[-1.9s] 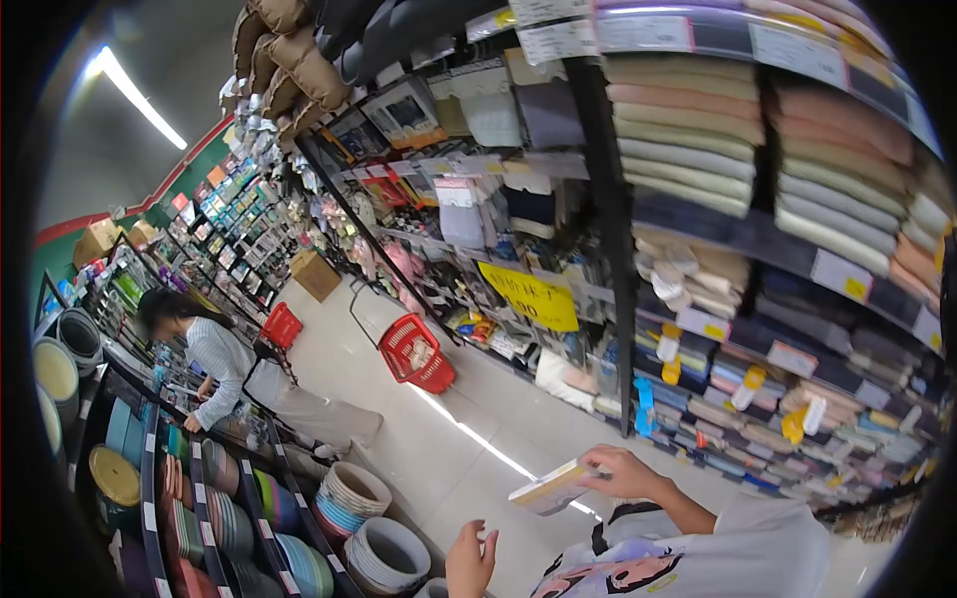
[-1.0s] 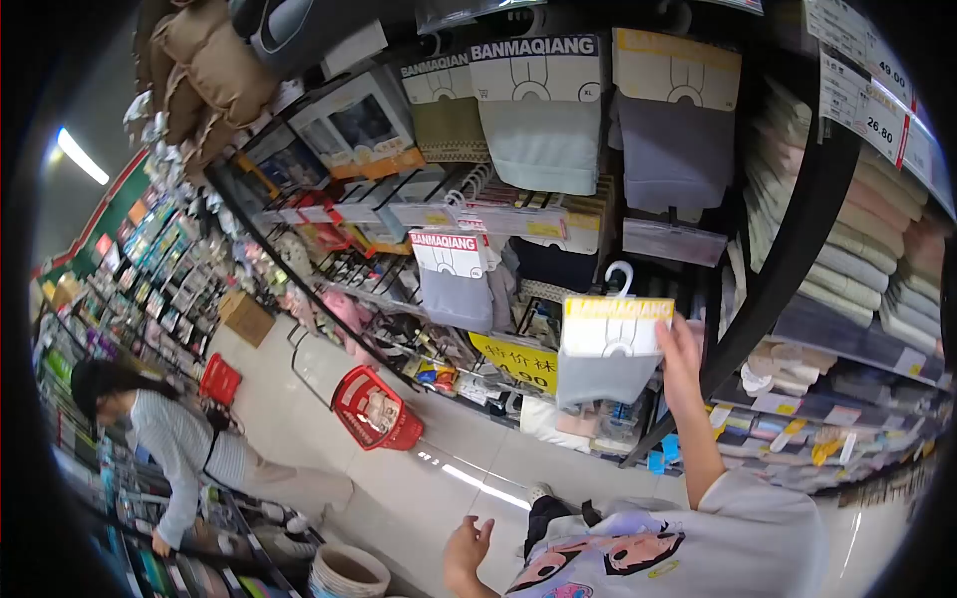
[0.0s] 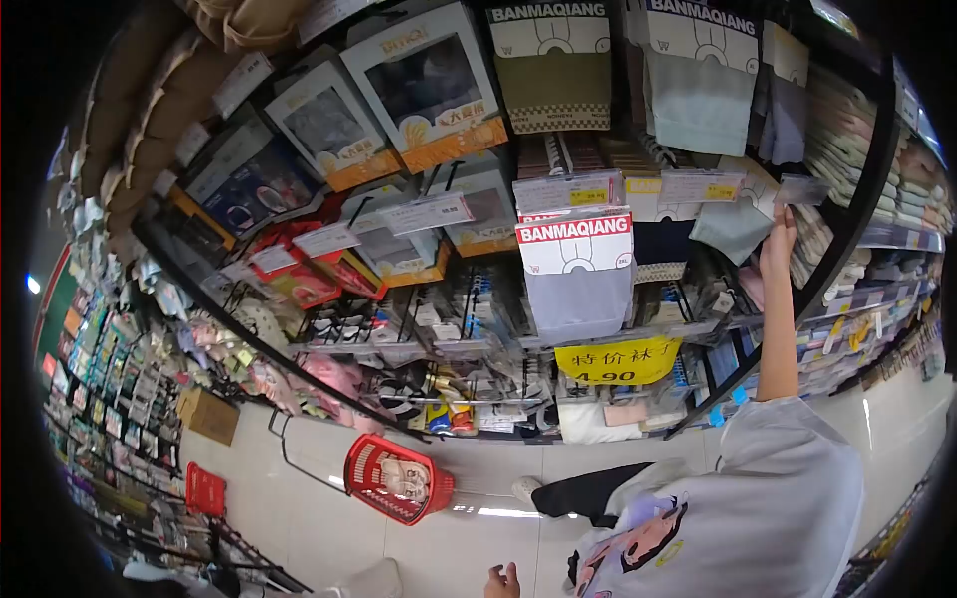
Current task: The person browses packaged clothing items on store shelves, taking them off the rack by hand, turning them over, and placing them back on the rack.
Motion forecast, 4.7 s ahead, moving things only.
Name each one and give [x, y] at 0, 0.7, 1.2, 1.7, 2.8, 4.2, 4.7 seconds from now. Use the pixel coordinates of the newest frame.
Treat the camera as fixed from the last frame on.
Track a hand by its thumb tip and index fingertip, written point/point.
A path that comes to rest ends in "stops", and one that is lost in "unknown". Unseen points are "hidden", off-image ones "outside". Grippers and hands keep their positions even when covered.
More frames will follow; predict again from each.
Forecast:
left hand: [511, 564]/[501, 564] [421, 538]/[409, 537] [361, 512]/[350, 507] outside/[407, 591] outside outside outside
right hand: [777, 199]/[774, 193] [630, 191]/[637, 192] [756, 256]/[749, 250] [741, 546]/[748, 498] outside outside/[708, 596] outside/[719, 597]

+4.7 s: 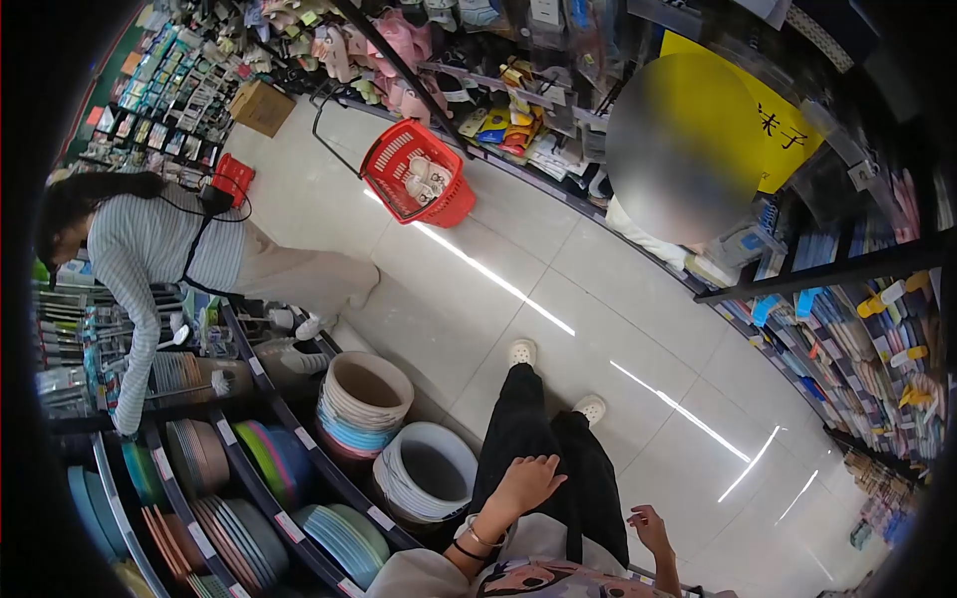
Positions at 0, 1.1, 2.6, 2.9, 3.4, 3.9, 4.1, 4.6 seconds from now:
navy underwear pack with patterned waistband: hidden hidden [862, 63] [883, 89] [755, 398] [575, 579] [580, 565] [491, 328]
left hand: [564, 477]/[554, 461] [307, 196]/[266, 141] [640, 195]/[504, 102] [614, 298]/[463, 189] [544, 503]/[474, 441] [527, 567]/[516, 555] [527, 549]/[519, 539] [472, 373]/[447, 384]
right hand: [635, 516]/[634, 510] [897, 208]/[908, 188] unknown

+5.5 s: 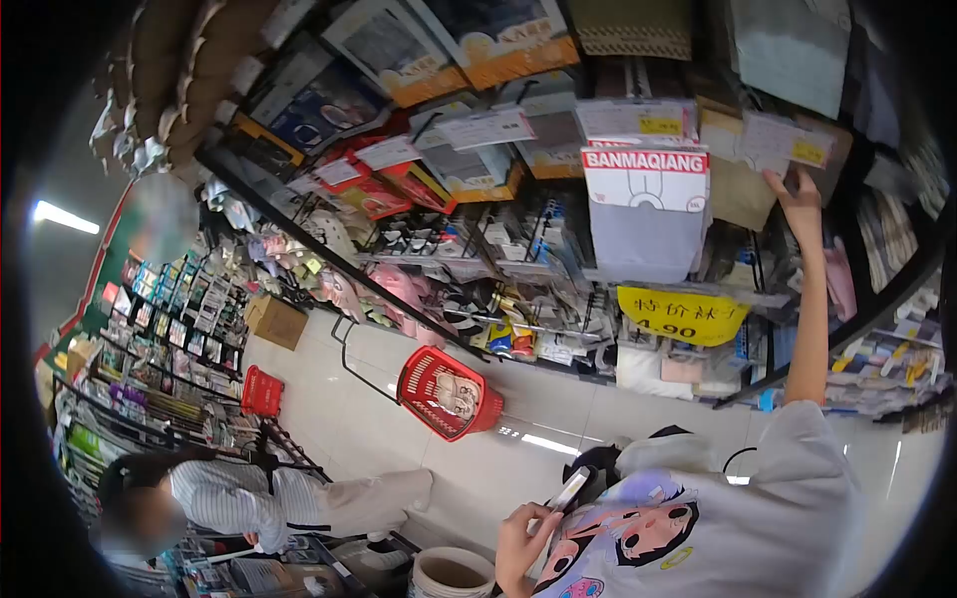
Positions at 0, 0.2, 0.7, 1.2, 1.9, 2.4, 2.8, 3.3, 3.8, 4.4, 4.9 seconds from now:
navy underwear pack with patterned waistband: [570, 492] [551, 494] [532, 569] outside outside [740, 589] [790, 528] [784, 569] outside [627, 566] [590, 469]
khaki underwear pack with yellow-white header: [737, 172] [746, 179] [803, 243] [791, 412] outside [757, 588] [797, 533] [790, 572] outside [636, 578] [607, 485]
left hand: [556, 515]/[547, 515] [543, 510]/[534, 515] [526, 586]/[518, 587] outside outside outside [782, 550]/[771, 562] [764, 576]/[749, 590] outside outside/[593, 592] [573, 519]/[541, 488]
right hand: [770, 173]/[783, 169] [781, 180]/[788, 171] [846, 218]/[837, 200] [826, 390]/[827, 372] outside [777, 584]/[776, 573] [840, 520]/[833, 506] [829, 562]/[819, 553] outside/[695, 585] [664, 565]/[647, 544] [636, 468]/[624, 434]

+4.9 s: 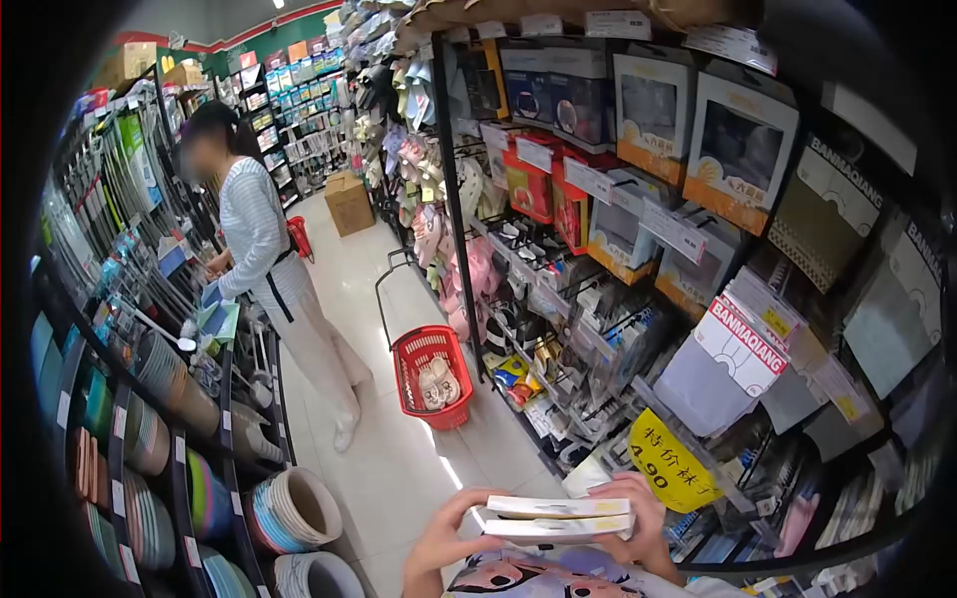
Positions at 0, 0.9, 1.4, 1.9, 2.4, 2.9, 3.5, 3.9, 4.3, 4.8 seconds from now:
navy underwear pack with patterned waistband: [556, 507] [539, 562] outside outside outside outside [327, 528] [344, 537] [351, 565] outside
khaki underwear pack with yellow-white header: [558, 528] [550, 583] outside outside outside outside [747, 571] [744, 597] outside outside
left hand: [507, 536]/[505, 495] [501, 594]/[499, 558] outside outside outside outside/[465, 587] [289, 482]/[292, 485] [318, 507]/[319, 509] [309, 544]/[316, 551] outside
right hand: [590, 529]/[604, 497] [585, 595]/[596, 537] outside outside outside outside outside/[792, 582] outside/[772, 594] outside/[766, 597] outside

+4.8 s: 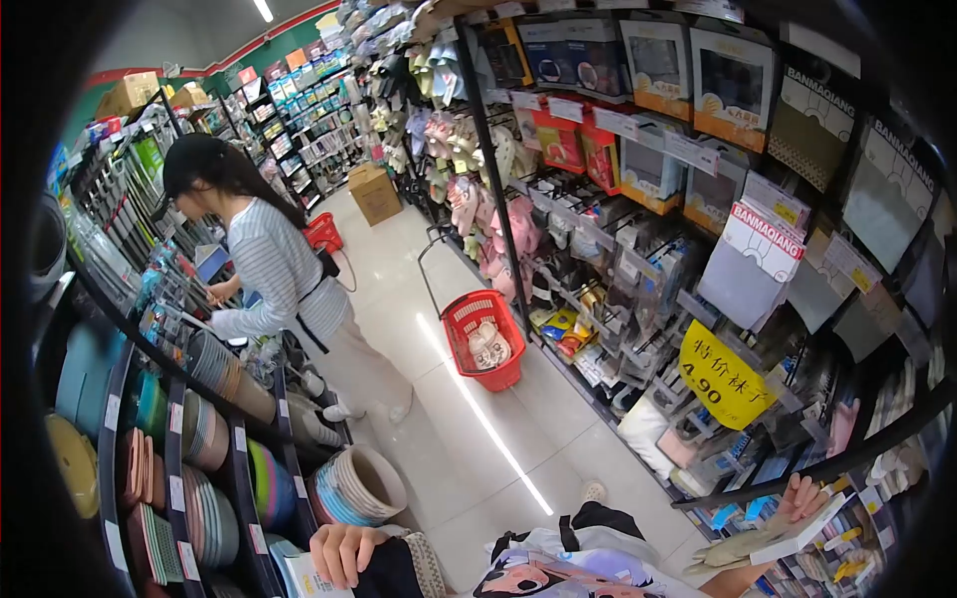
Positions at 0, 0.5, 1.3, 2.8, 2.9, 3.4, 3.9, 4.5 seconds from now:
navy underwear pack with patterned waistband: [363, 571] outside [413, 540] [671, 346] [666, 349] [668, 351] [633, 398] [579, 426]
khaki underwear pack with yellow-white header: [775, 540] outside [768, 594] [864, 367] [865, 356] [855, 339] [869, 353] [862, 332]
left hand: [323, 571]/[329, 577] [311, 587]/[316, 596] [379, 526]/[383, 540] [700, 335]/[692, 338] [694, 339]/[687, 341] [683, 322]/[678, 327] [657, 364]/[654, 374] [600, 392]/[600, 401]
right hand: [821, 524]/[805, 518] outside [810, 596]/[798, 589] [885, 394]/[878, 379] [889, 382]/[883, 367] [877, 365]/[877, 355] [888, 379]/[884, 372] [884, 347]/[880, 340]

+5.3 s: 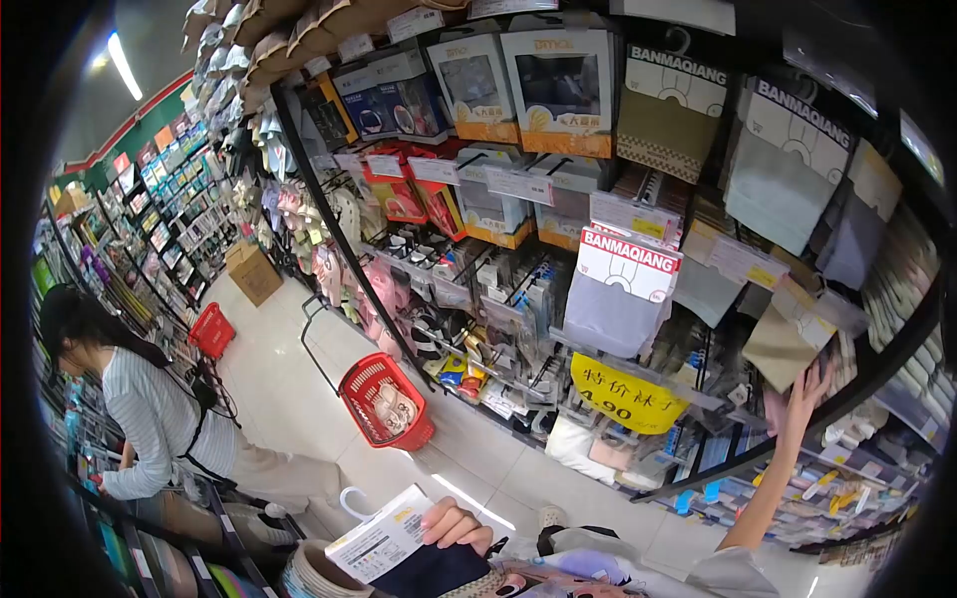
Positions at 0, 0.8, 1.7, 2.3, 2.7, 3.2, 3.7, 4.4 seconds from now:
navy underwear pack with patterned waistband: [407, 552] outside outside outside outside hidden hidden outside
left hand: [421, 513]/[421, 524] outside outside outside outside outside outside outside
right hand: [803, 372]/[829, 361] outside/[607, 597] outside unknown

